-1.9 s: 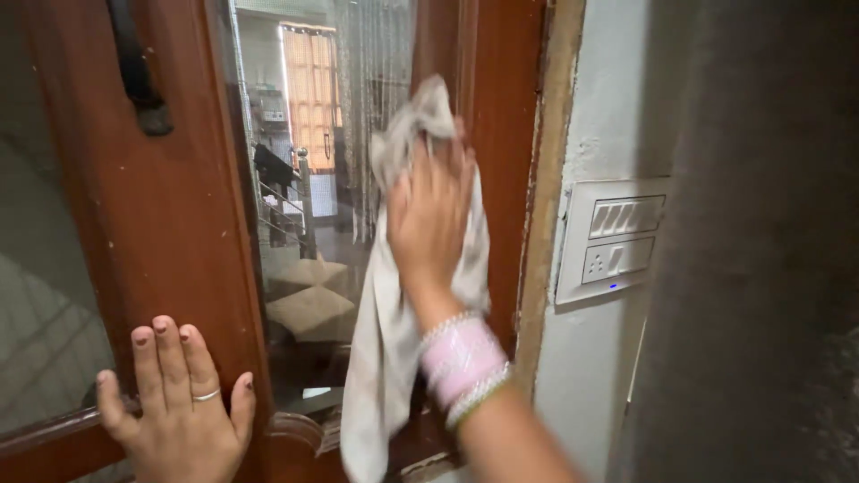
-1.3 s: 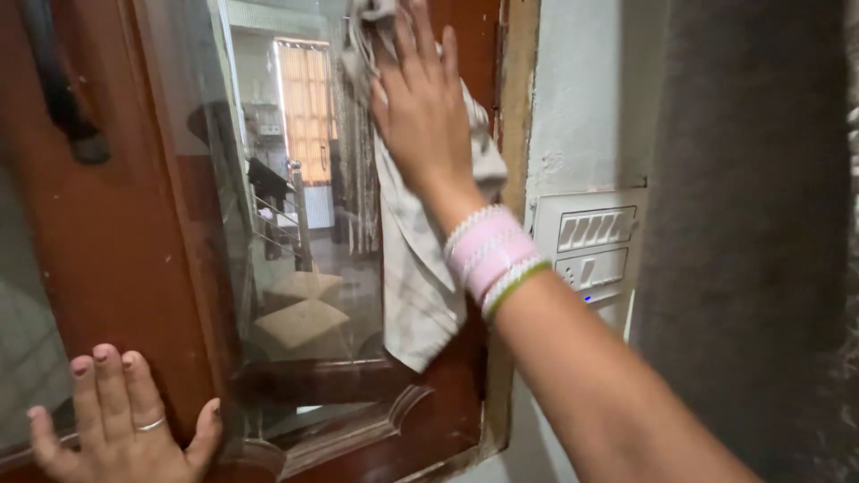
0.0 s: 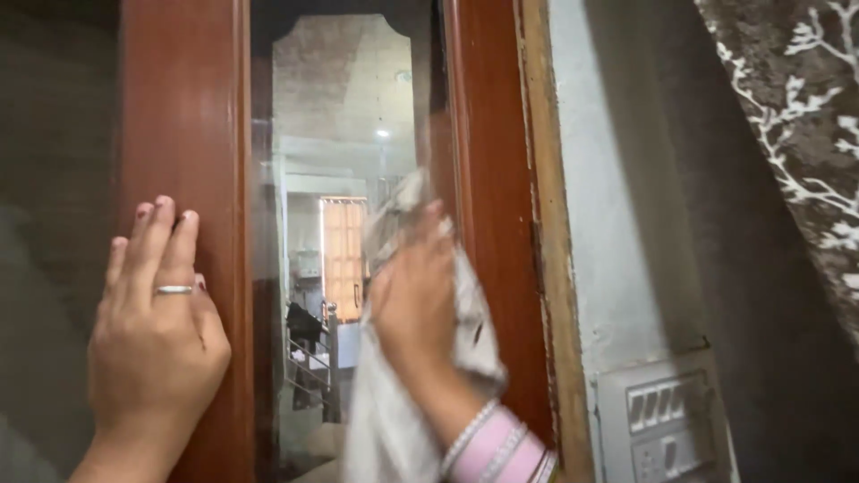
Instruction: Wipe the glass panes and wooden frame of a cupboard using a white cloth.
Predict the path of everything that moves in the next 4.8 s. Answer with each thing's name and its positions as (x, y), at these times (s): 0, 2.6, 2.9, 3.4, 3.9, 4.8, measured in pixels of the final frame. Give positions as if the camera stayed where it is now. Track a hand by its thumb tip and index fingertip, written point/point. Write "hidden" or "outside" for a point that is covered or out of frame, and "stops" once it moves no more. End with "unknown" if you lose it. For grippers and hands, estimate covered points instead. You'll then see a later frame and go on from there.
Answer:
white cloth: (403, 349) outside outside outside (253, 448) outside
wooden cupboard door with glass pane: (342, 255) (342, 255) (342, 255) (383, 298) (401, 285) (397, 267)
left hand: (191, 279)/(183, 215) outside outside unknown
right hand: (387, 261)/(400, 218) outside outside (211, 405)/(269, 319) (270, 278)/(280, 279) (292, 274)/(267, 284)

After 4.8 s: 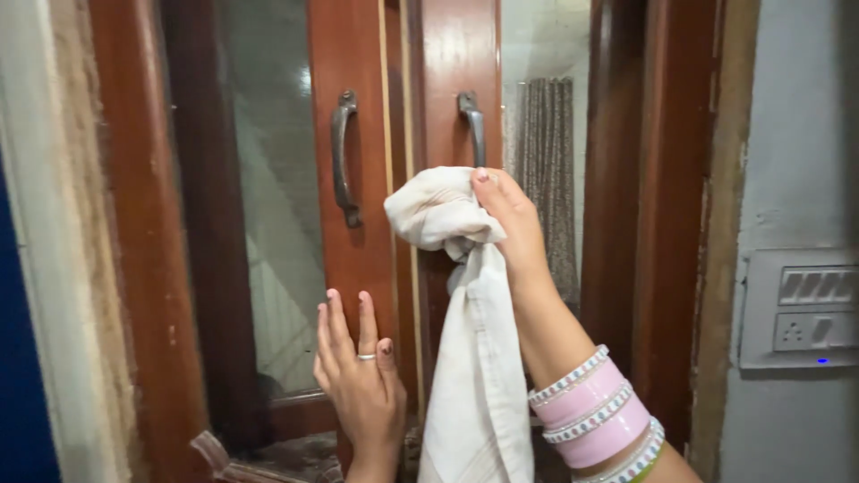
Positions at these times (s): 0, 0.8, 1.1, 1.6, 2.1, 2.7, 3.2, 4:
white cloth: (470, 315) (444, 314) (480, 396) (478, 334) (470, 331) (466, 319) (468, 324) (479, 329)
wooden cupboard door with glass pane: (564, 168) (568, 164) (572, 160) (591, 176) (609, 174) stops
wooden cupboard door with glass pane: (248, 174) (245, 179) (248, 176) (249, 184) (254, 185) (254, 185) (254, 185) (266, 181)
left hand: (384, 339)/(361, 295) (384, 342)/(366, 301) (393, 338)/(366, 295) (397, 265)/(344, 207) (362, 264)/(345, 197) (277, 152)/(319, 147) (385, 174)/(416, 186) (357, 163)/(376, 186)
right hand: (481, 173)/(460, 181) (471, 206)/(460, 189) (477, 318)/(484, 300) (461, 201)/(514, 148) (464, 199)/(492, 150) (467, 200)/(496, 151) (468, 205)/(490, 161) (476, 204)/(496, 168)

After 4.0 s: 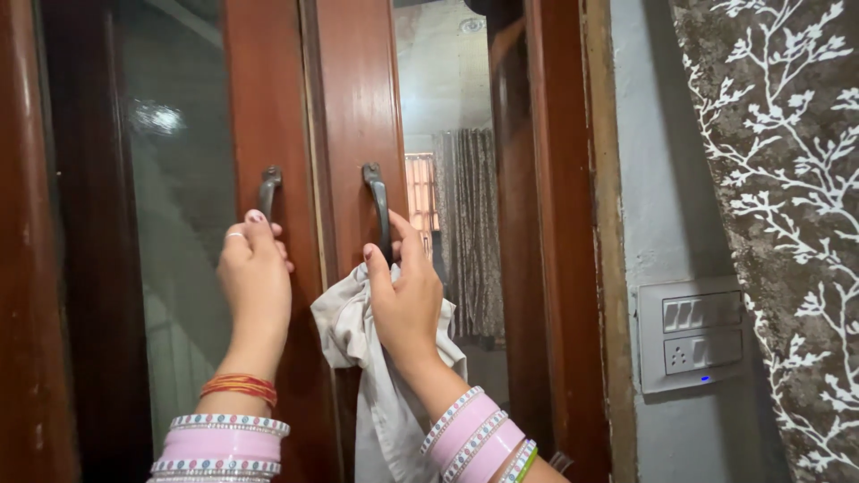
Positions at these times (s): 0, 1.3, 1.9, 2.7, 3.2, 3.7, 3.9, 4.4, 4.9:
white cloth: (378, 369) (428, 403) (432, 405) (401, 380) (413, 376) (403, 379) (404, 374) (411, 387) (414, 473)
wooden cupboard door with glass pane: (467, 215) (467, 215) (479, 232) (474, 233) (484, 228) (480, 225) (481, 222) (491, 227) (486, 235)
wooden cupboard door with glass pane: (145, 228) (153, 227) (159, 243) (147, 233) (165, 237) (162, 233) (166, 227) (153, 225) (144, 228)
left hand: (255, 212)/(277, 235) (273, 226)/(265, 221) (271, 233)/(262, 219) (272, 211)/(275, 248) (244, 192)/(257, 243) (279, 206)/(276, 240) (272, 204)/(278, 247) (286, 215)/(283, 235) (281, 215)/(280, 222)
right hand: (371, 248)/(388, 214) (427, 306)/(437, 287) (370, 291)/(393, 242) (365, 267)/(390, 232) (393, 259)/(410, 252) (382, 263)/(399, 256) (382, 263)/(399, 254) (387, 261)/(407, 254) (376, 341)/(386, 302)

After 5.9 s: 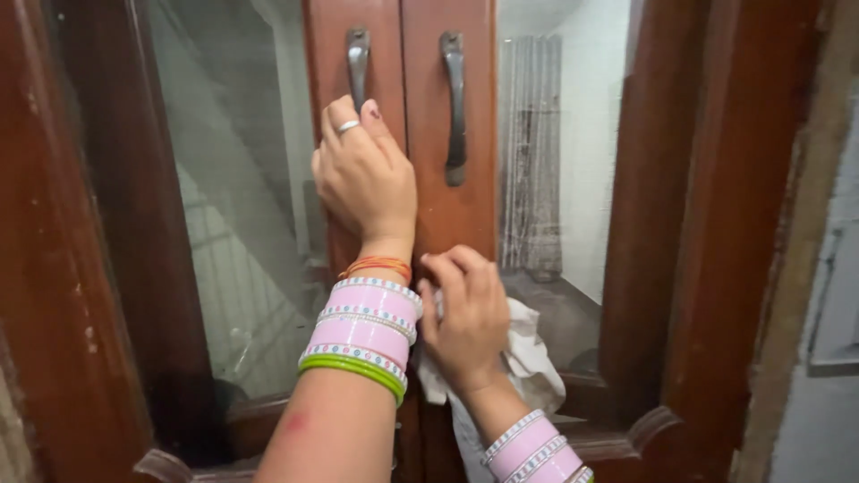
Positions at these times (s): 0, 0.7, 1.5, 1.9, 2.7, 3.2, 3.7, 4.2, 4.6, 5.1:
white cloth: (497, 369) (474, 295) (504, 340) (511, 411) (500, 295) (414, 252) (384, 134) (431, 132) (428, 91) outside
wooden cupboard door with glass pane: (591, 134) (607, 105) stops
wooden cupboard door with glass pane: (201, 134) (249, 116) stops
left hand: (371, 104)/(352, 103) (412, 195)/(361, 146) (433, 233)/(414, 184) (419, 269)/(398, 215) (412, 293)/(388, 242) (391, 297)/(361, 260) (461, 282)/(419, 236) (506, 185)/(487, 124) (507, 173)/(456, 118) (501, 20)/outside
right hand: (430, 280)/(434, 255) (437, 157)/(437, 130) (481, 285)/(461, 231) (464, 399)/(429, 363) (457, 278)/(428, 245) (380, 187)/(387, 107) outside (468, 82)/(398, 50) (438, 69)/(414, 5) outside

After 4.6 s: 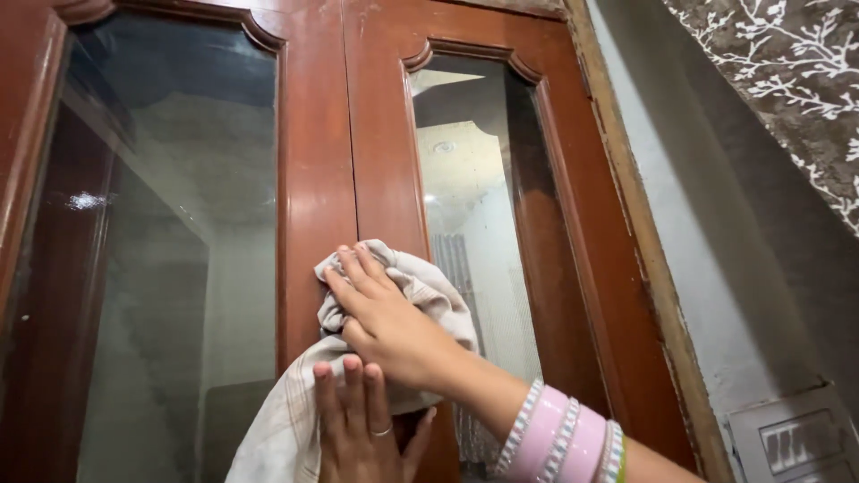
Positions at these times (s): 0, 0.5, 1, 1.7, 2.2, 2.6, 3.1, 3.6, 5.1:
white cloth: (342, 342) (362, 211) (358, 186) (333, 109) (382, 48) (449, 62) (406, 54) (507, 90) (611, 235)
left hand: (430, 415)/(370, 370) (407, 279)/(325, 208) (419, 260)/(341, 174) (398, 211)/(329, 116) (399, 201)/(331, 125) (398, 212)/(347, 135) (397, 125)/(368, 69) (426, 151)/(370, 89) (578, 215)/(558, 168)
right hand: (352, 321)/(328, 270) (341, 156)/(333, 120) (312, 203)/(283, 151) (280, 82)/(259, 24) outside (413, 15)/outside outside (468, 15)/(462, 25) (591, 160)/(598, 121)

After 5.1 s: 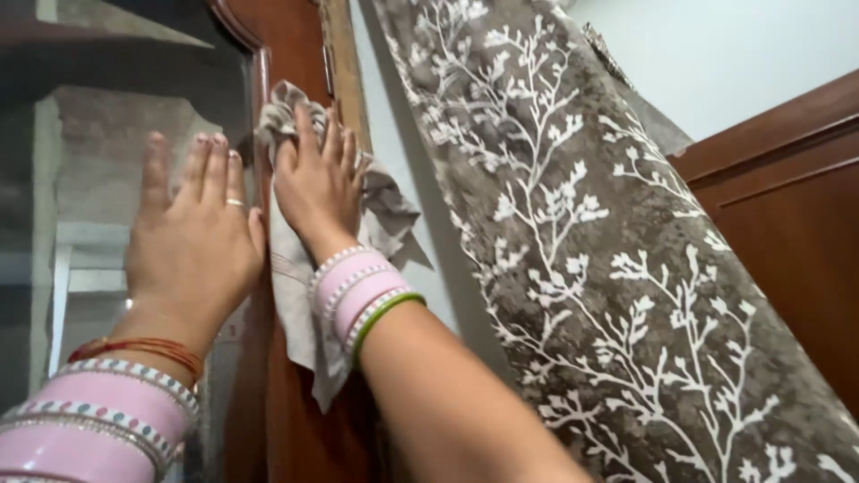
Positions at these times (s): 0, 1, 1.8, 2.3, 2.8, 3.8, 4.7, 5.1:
white cloth: (315, 241) (380, 398) outside outside outside outside outside outside
left hand: (249, 214)/(226, 151) (320, 381)/(298, 324) (313, 404)/(293, 348) (320, 433)/(299, 375) outside/(318, 437) outside outside outside
right hand: (286, 150)/(302, 107) (350, 305)/(373, 256) (371, 474)/(399, 414) (348, 393)/(381, 337) outside outside outside outside

